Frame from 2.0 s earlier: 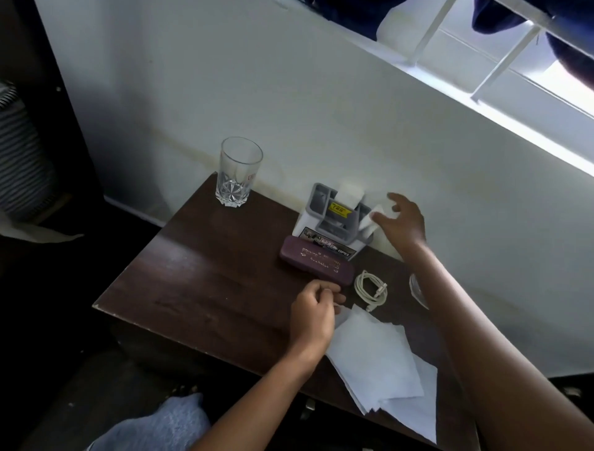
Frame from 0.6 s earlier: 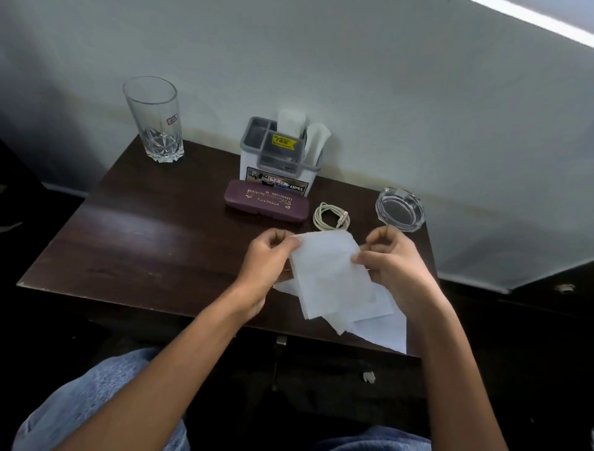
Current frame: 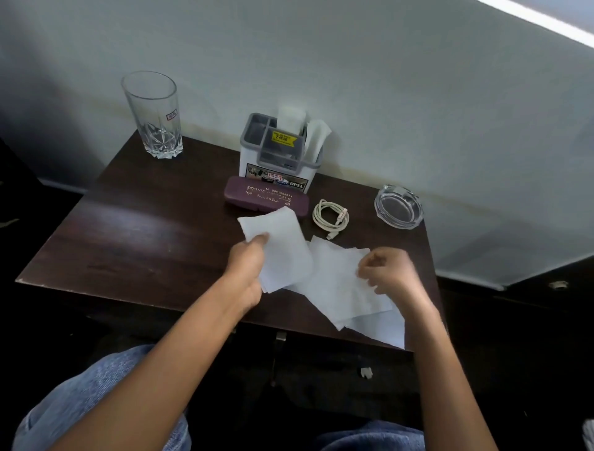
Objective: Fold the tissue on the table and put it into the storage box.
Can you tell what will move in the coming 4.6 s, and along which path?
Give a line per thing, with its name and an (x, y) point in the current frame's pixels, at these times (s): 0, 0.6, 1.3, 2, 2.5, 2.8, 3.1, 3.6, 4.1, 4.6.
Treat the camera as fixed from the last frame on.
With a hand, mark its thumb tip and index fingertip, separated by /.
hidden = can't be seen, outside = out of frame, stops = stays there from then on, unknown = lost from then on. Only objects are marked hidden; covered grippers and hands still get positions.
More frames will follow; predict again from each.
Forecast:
white tissue bundle: (278, 248) (271, 248) (295, 255) (318, 261) (317, 262) (292, 255) (299, 253) (304, 245) (309, 252) (322, 243)
left hand: (270, 233)/(274, 237) (261, 232)/(267, 237) (286, 236)/(296, 241) (301, 238)/(325, 243) (301, 240)/(323, 247) (280, 232)/(294, 239) (286, 231)/(305, 238) (272, 209)/(318, 218) (296, 230)/(322, 235) (284, 214)/(327, 226)
right hand: (357, 271)/(359, 269) (357, 278)/(349, 281) (369, 244)/(374, 243) (353, 224)/(353, 222) (331, 247)/(334, 241) (387, 226)/(379, 240) (388, 209)/(379, 229) (323, 222)/(318, 217) (372, 225)/(374, 225) (347, 220)/(349, 221)

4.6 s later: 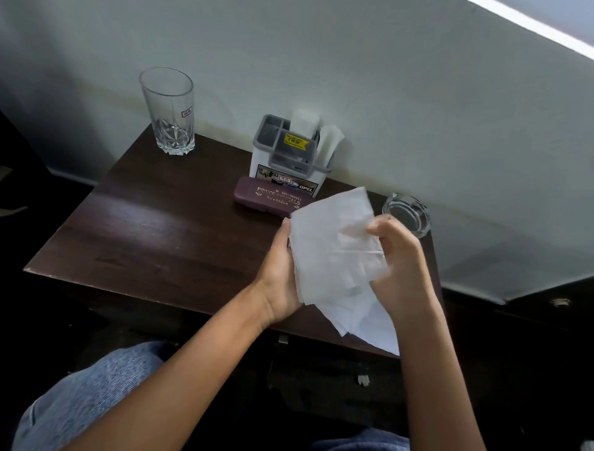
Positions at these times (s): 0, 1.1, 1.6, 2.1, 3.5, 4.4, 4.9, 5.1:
white tissue bundle: (334, 249) (330, 272) (337, 284) (332, 255) (284, 115) (264, 123) (267, 127) (267, 127)
left hand: (295, 217)/(338, 232) (324, 264)/(332, 240) (335, 286)/(337, 269) (319, 256)/(318, 241) (255, 210)/(260, 189) (265, 204)/(274, 202) (301, 240)/(312, 230) (312, 277)/(326, 250)
right hand: (359, 228)/(362, 229) (359, 246)/(368, 213) (351, 267)/(350, 233) (354, 266)/(351, 240) (312, 111)/(310, 95) (262, 120)/(262, 108) (350, 245)/(343, 243) (366, 276)/(355, 268)

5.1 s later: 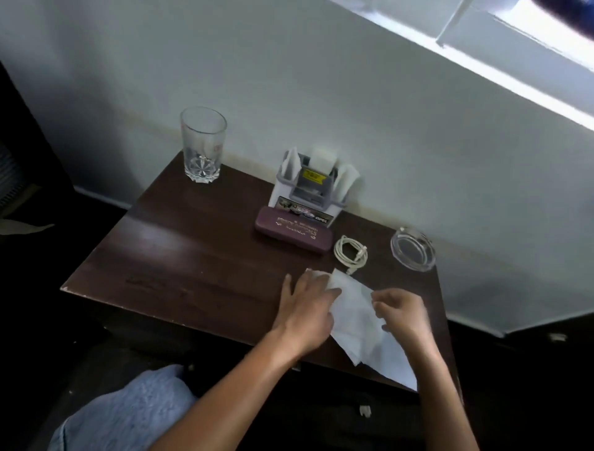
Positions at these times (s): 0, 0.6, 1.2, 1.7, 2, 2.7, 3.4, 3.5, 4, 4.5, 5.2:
white tissue bundle: (362, 325) (369, 328) (364, 317) (274, 250) (278, 254) (337, 264) (333, 271) (332, 271) (280, 254) (285, 257) (321, 270)
left hand: (327, 305)/(340, 279) (331, 304)/(340, 283) (356, 301)/(366, 305) (264, 239)/(272, 242) (268, 239)/(276, 242) (298, 242)/(339, 255) (326, 262)/(337, 260) (325, 266)/(334, 260) (273, 249)/(276, 242) (275, 253)/(281, 246) (309, 261)/(322, 256)
right hand: (377, 306)/(367, 298) (398, 327)/(402, 326) (363, 280)/(366, 273) (352, 298)/(346, 295) (368, 289)/(374, 288) (372, 264)/(387, 267) (362, 273)/(371, 276) (360, 274)/(367, 275) (372, 306)/(366, 306) (367, 308)/(362, 299) (389, 262)/(403, 255)

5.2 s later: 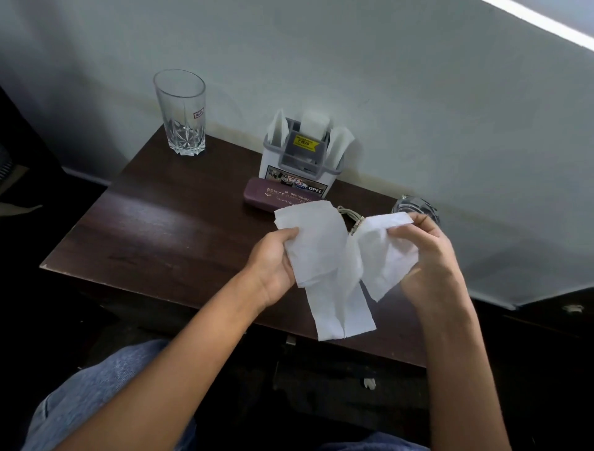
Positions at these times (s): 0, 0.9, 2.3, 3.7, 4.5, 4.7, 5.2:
white tissue bundle: (314, 242) (333, 257) (339, 251) (292, 239) (323, 264) (335, 267) (334, 268)
left hand: (300, 233)/(314, 228) (312, 236)/(327, 243) (317, 233)/(337, 235) (281, 224)/(284, 221) (300, 225)/(315, 236) (300, 222)/(334, 236) (328, 256)/(334, 244)
right hand: (384, 229)/(399, 221) (386, 226)/(389, 213) (359, 233)/(360, 232) (367, 265)/(366, 256) (345, 252)/(358, 245) (355, 248)/(363, 240) (348, 246)/(353, 227)

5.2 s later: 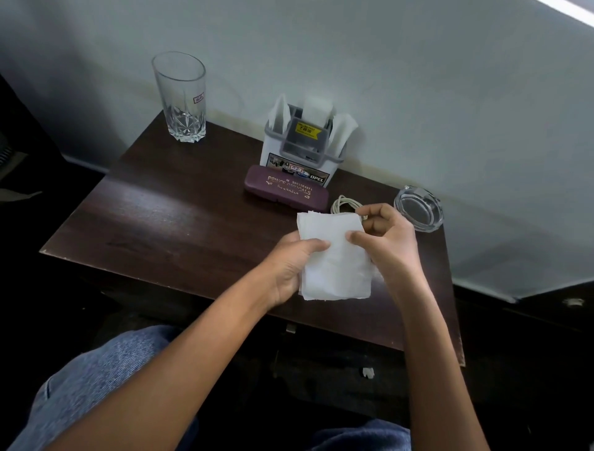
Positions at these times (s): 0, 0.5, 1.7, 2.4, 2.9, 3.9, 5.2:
white tissue bundle: (335, 257) (328, 290) (321, 234) (329, 237) (328, 233) (321, 227) (318, 105)
left hand: (329, 245)/(335, 233) (329, 269)/(332, 225) (295, 207)/(306, 211) (297, 222)/(302, 217) (302, 211)/(304, 215) (306, 221)/(303, 213) (242, 182)/(249, 169)
right hand: (349, 235)/(355, 215) (345, 267)/(334, 229) (350, 242)/(347, 230) (350, 242)/(350, 227) (362, 235)/(349, 224) (348, 231)/(353, 224) (347, 75)/(344, 70)

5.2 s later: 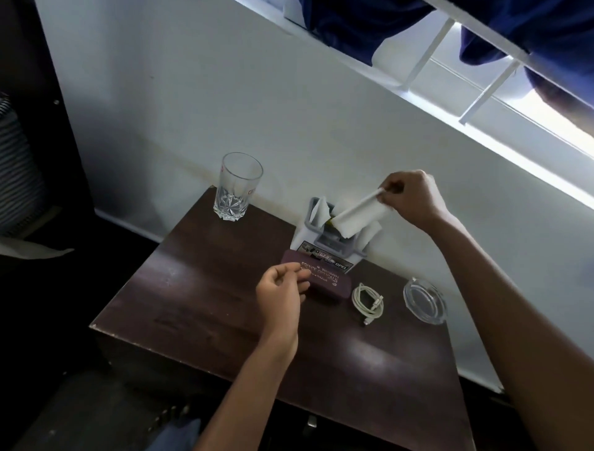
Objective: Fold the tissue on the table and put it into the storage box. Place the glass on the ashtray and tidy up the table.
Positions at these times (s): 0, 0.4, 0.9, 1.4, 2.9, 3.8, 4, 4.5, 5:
clear drinking glass: (237, 187) (237, 187) (237, 187) (237, 187) (237, 187) (241, 185) (272, 188) (460, 305) (472, 304)
white tissue bundle: (358, 215) (341, 220) (342, 223) stops
left hand: (290, 274)/(301, 264) (292, 275)/(302, 266) (296, 277)/(306, 268) (303, 281)/(315, 275) (294, 273)/(306, 267) (253, 268)/(260, 253) (259, 271)/(267, 256) (329, 302)/(339, 299) (375, 336)/(380, 303)
right hand: (383, 195)/(379, 190) (357, 199)/(348, 199) (348, 212)/(351, 202) (366, 212)/(375, 215) (318, 175)/(316, 176) (222, 187)/(255, 176) (252, 194)/(288, 177) (457, 287)/(476, 301) (458, 296)/(484, 306)

